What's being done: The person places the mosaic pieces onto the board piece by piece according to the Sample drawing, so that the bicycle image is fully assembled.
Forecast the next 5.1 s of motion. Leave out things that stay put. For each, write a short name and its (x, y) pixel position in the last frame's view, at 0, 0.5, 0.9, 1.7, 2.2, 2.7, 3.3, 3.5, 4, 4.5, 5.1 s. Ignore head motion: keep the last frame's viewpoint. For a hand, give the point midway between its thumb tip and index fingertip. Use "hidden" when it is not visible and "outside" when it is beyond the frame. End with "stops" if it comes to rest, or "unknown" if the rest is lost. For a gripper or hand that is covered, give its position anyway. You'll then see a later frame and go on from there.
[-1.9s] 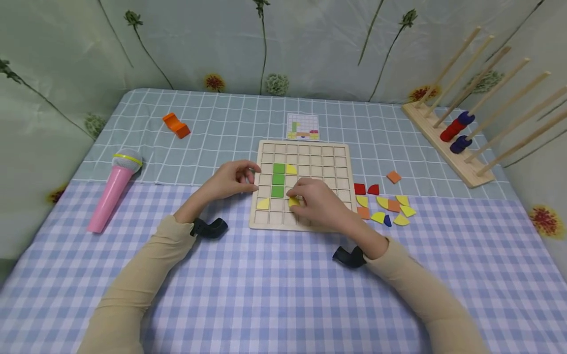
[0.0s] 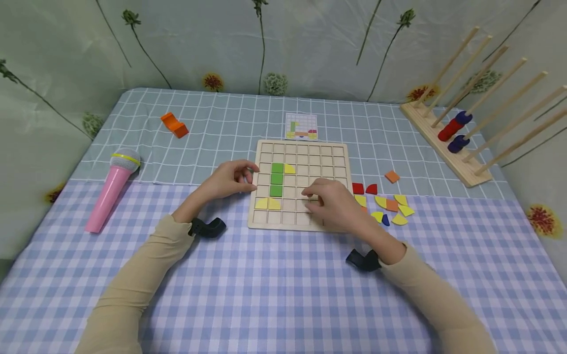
yellow quarter-circle tile: (361, 200) (361, 200) (361, 200) (360, 199) (360, 199) (339, 198) (298, 204) (285, 209) (269, 212) (262, 216) (260, 214)
right hand: (301, 200) (343, 195) (361, 195) (360, 201) (359, 201) (338, 200) (295, 206) (283, 212) (266, 216) (260, 218) (259, 216)

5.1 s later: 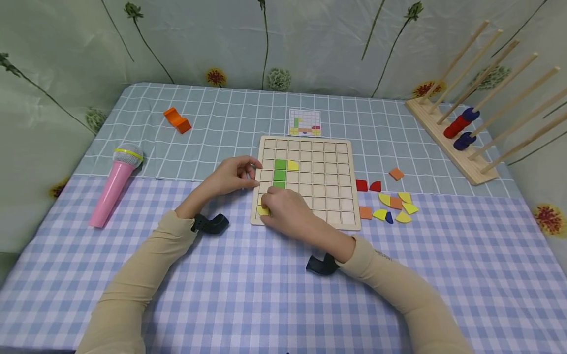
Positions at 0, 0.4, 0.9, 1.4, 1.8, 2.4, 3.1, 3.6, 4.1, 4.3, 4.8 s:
right hand: (262, 213) (258, 211) (258, 212) (260, 211) (278, 207) (320, 204) (373, 202) (382, 210) (379, 218) (379, 219) (375, 210)

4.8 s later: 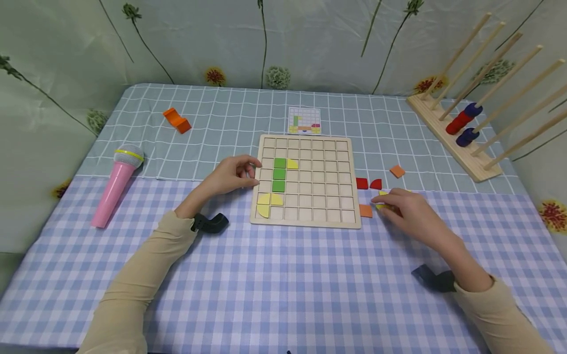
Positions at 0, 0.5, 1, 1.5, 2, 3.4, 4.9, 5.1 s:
yellow quarter-circle tile: (381, 206) (364, 202) (320, 206) (295, 206) (283, 210) (286, 220) (279, 217) (275, 212)
right hand: (376, 209) (358, 198) (319, 203) (296, 204) (286, 209) (287, 226) (283, 223) (280, 219)

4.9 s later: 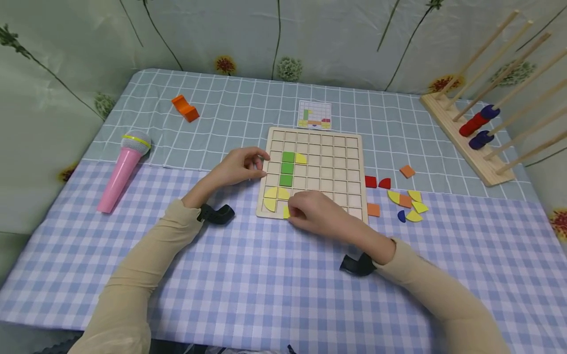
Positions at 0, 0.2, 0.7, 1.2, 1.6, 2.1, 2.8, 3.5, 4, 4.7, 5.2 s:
right hand: (290, 219) (287, 215) (281, 211) (281, 213) (281, 204) (281, 202) (317, 197) (363, 189) (390, 189) (418, 175) (409, 176)

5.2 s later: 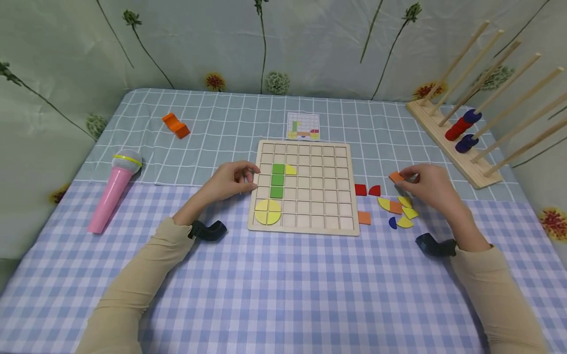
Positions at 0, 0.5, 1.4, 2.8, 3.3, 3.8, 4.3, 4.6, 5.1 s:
orange square tile: (396, 178) (393, 176) (347, 189) (295, 204) (293, 205) stops
right hand: (397, 181) (391, 178) (344, 190) (290, 206) (289, 206) (284, 207) (302, 203) (326, 201) (354, 207)

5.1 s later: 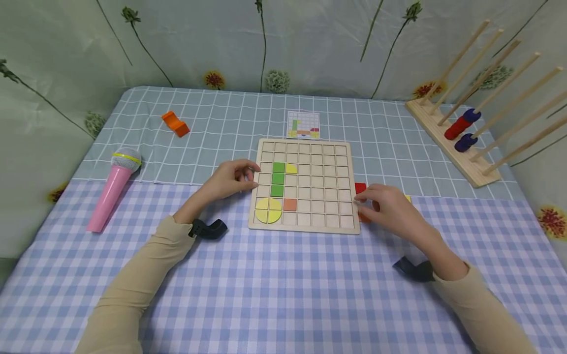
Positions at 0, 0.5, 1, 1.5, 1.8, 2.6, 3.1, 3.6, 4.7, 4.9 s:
orange square tile: (364, 216) (364, 216) (364, 216) (367, 216) (361, 213) (327, 205) (315, 204) (310, 206) (304, 208) (304, 208)
right hand: (355, 206) (364, 214) (364, 219) (366, 219) (358, 215) (325, 207) (311, 207) (305, 207) (315, 204) (337, 203)

